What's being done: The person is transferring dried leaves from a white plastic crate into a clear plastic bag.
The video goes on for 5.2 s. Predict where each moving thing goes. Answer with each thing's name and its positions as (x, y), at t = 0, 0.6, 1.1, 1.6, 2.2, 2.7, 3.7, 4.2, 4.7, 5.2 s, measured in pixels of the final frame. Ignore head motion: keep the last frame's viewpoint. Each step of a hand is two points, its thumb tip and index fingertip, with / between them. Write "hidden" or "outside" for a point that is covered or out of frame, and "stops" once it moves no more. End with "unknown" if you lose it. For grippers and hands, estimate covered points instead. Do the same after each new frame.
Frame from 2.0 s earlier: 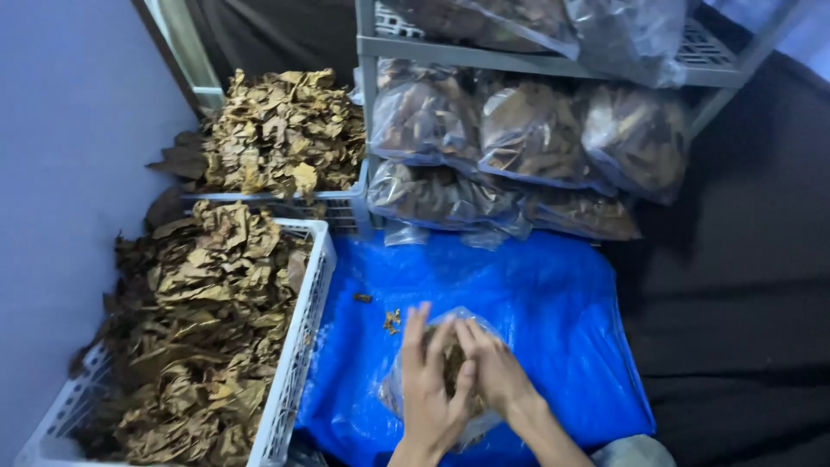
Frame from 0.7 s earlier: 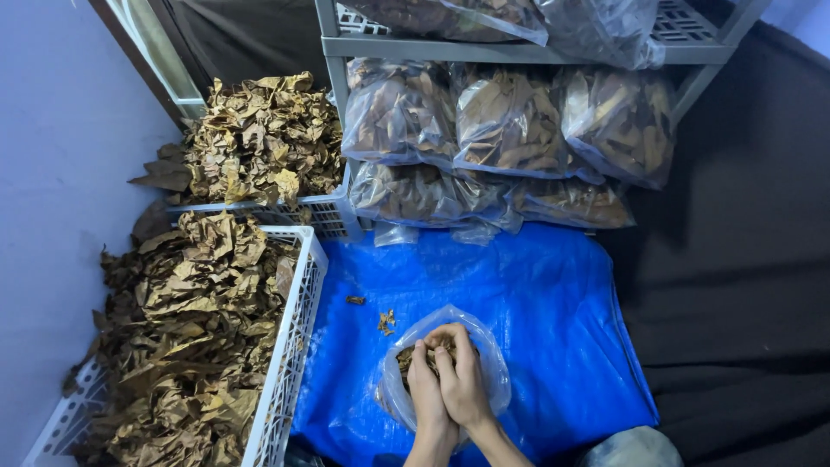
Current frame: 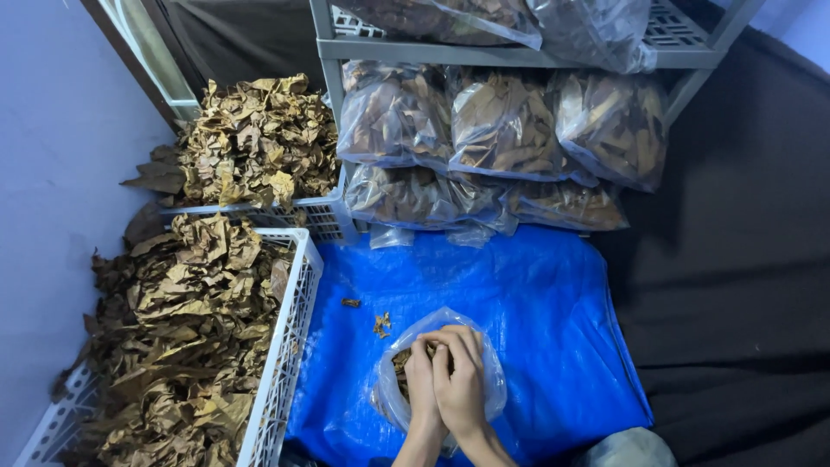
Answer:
handful of dried leaves: (441, 357) (444, 364) (443, 360) (463, 366) (451, 364) hidden hidden hidden hidden hidden
left hand: (434, 346)/(446, 351) (399, 330)/(427, 341) (406, 328)/(428, 352) (460, 344)/(463, 353) (450, 356)/(461, 349) (425, 350)/(447, 346) (480, 362)/(470, 354) (476, 391)/(476, 367) (476, 393)/(474, 369) (476, 396)/(459, 347)
right hand: (437, 349)/(423, 340) (488, 344)/(460, 327) (465, 342)/(433, 343) (463, 347)/(444, 340) (449, 350)/(435, 333) (436, 368)/(421, 343) (502, 369)/(483, 340) (493, 367)/(476, 348) (497, 375)/(477, 355) (497, 377)/(486, 347)

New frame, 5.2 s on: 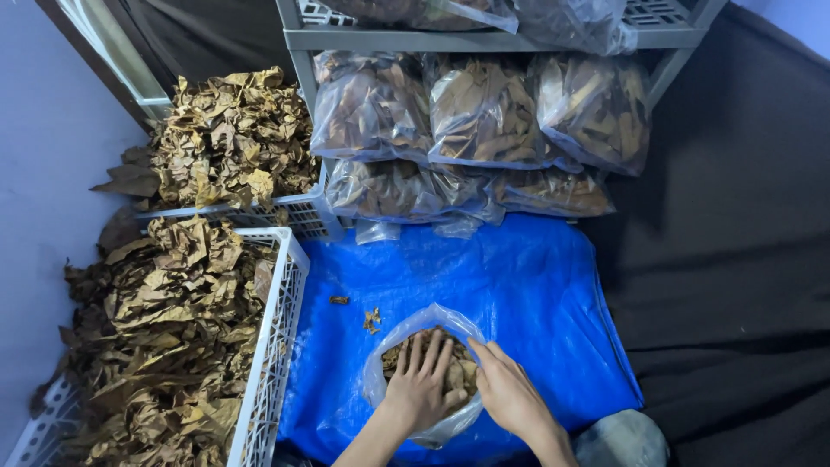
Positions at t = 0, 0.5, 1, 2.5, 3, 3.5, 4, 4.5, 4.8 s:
handful of dried leaves: hidden hidden hidden hidden hidden (171, 428) (182, 402) (220, 380) (296, 335)
left hand: (465, 391)/(447, 342) (470, 389)/(441, 340) (389, 380)/(371, 325) (202, 457)/(138, 417) (182, 465)/(155, 420) (170, 459)/(149, 416) (177, 440)/(138, 427) (134, 449)/(128, 451) (138, 463)/(135, 462)
right hand: (483, 372)/(473, 342) (490, 371)/(471, 333) (440, 382)/(427, 356) (216, 450)/(150, 410) (221, 424)/(196, 405) (182, 434)/(156, 416) (204, 396)/(169, 406) (229, 371)/(223, 380) (306, 332)/(298, 341)

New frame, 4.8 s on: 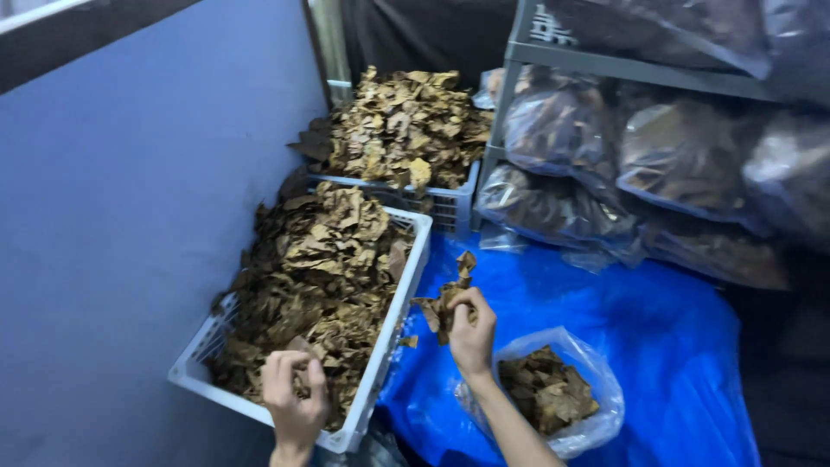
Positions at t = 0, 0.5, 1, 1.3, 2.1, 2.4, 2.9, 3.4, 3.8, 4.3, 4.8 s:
handful of dried leaves: (450, 305) (564, 374) (573, 360) (565, 376) hidden hidden hidden hidden hidden hidden hidden
left hand: (314, 365)/(312, 364) (579, 346)/(573, 302) (576, 346)/(589, 326) (552, 351)/(569, 334) (511, 362)/(533, 368) (532, 353)/(527, 384) (528, 364)/(551, 358) (521, 362)/(538, 351) (544, 361)/(576, 369) (558, 344)/(571, 370) (559, 427)/(574, 398)
right hand: (459, 305)/(451, 311) (563, 378)/(548, 374) (573, 359)/(558, 355) (576, 371)/(586, 347) (534, 381)/(535, 342) (587, 387)/(554, 353) (556, 387)/(542, 348) (540, 380)/(556, 411) (561, 375)/(548, 345) (595, 383)/(616, 363) (616, 394)/(588, 382)

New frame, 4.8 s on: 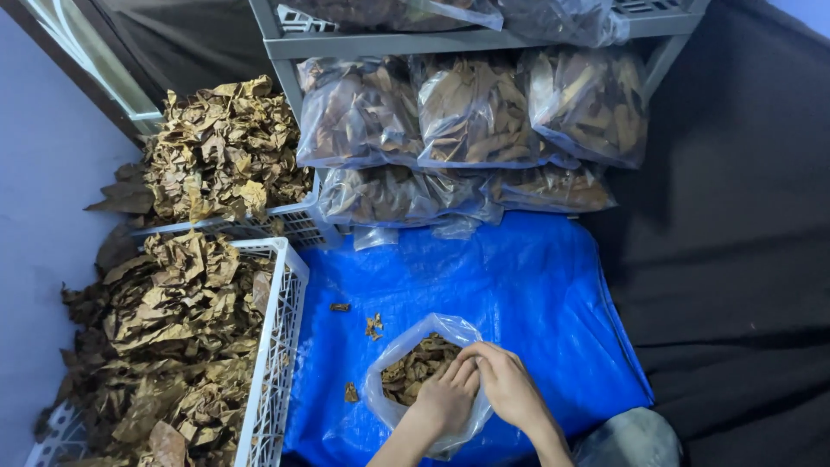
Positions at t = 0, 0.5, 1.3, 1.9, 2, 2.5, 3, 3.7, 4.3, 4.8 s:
left hand: (467, 403)/(475, 368) (473, 398)/(481, 371) (460, 423)/(479, 410) (453, 420)/(485, 400) (443, 426)/(466, 385) (378, 381)/(371, 366) (366, 384)/(345, 352) (205, 464)/(140, 431) outside/(176, 435) (226, 451)/(177, 419)
right hand: (486, 363)/(462, 359) (481, 363)/(464, 355) (484, 361)/(471, 350) (486, 368)/(470, 355) (487, 369)/(471, 360) (414, 413)/(391, 374) (428, 402)/(393, 368) (259, 403)/(247, 385) (237, 427)/(189, 396) (218, 410)/(207, 398)

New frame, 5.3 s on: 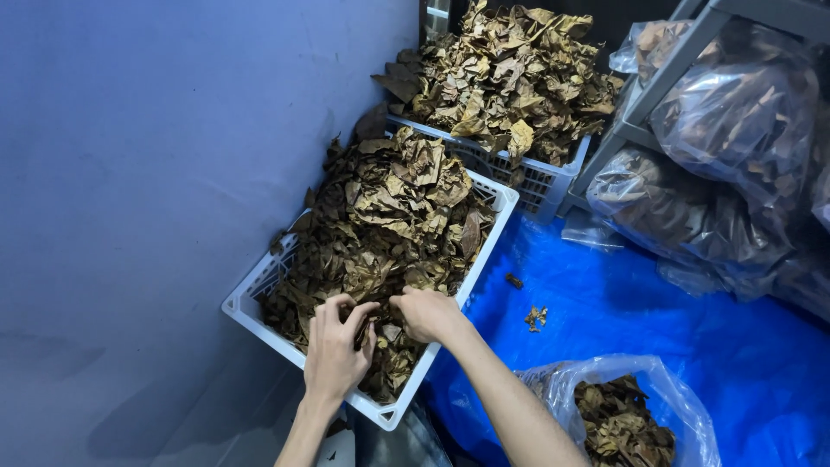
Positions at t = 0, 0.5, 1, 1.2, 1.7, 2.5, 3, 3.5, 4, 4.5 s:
handful of dried leaves: (397, 309) (432, 283) (626, 331) (701, 391) (663, 423) hidden hidden hidden hidden hidden
left hand: (368, 329)/(371, 304) (391, 327)/(379, 296) (428, 363)/(428, 327) (581, 392)/(584, 349) (633, 390)/(662, 398) (639, 396)/(653, 405) (607, 379)/(695, 404) (607, 377)/(665, 393) (609, 376)/(643, 388) (650, 393)/(639, 433)
right hand: (415, 320)/(396, 305) (436, 283)/(429, 282) (632, 326)/(628, 317) (693, 388)/(696, 384) (677, 433)/(655, 410) (665, 429)/(647, 387) (644, 427)/(639, 421) (629, 417)/(620, 403) (641, 404)/(640, 373) (690, 403)/(690, 392)

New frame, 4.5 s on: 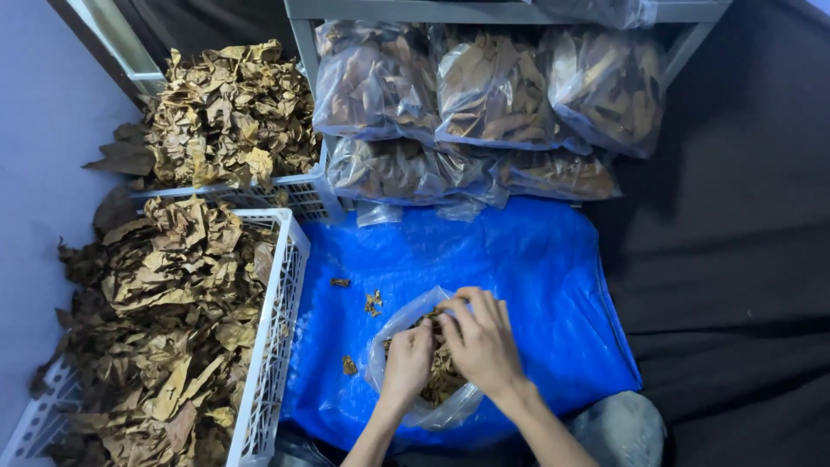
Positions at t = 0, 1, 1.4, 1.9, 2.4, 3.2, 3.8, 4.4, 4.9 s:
left hand: (426, 322)/(430, 359) (459, 349)/(467, 324) (471, 352)/(465, 324) (477, 356)/(462, 324) (475, 382)/(486, 356) (435, 395)/(470, 356) (379, 367)/(374, 353) (372, 358)/(375, 349) (346, 376)/(330, 353)
right hand: (442, 315)/(442, 306) (496, 341)/(475, 315) (499, 345)/(473, 315) (497, 346)/(473, 318) (502, 345)/(478, 313) (496, 352)/(475, 318) (407, 393)/(400, 330) (423, 388)/(401, 334) (418, 367)/(412, 346)

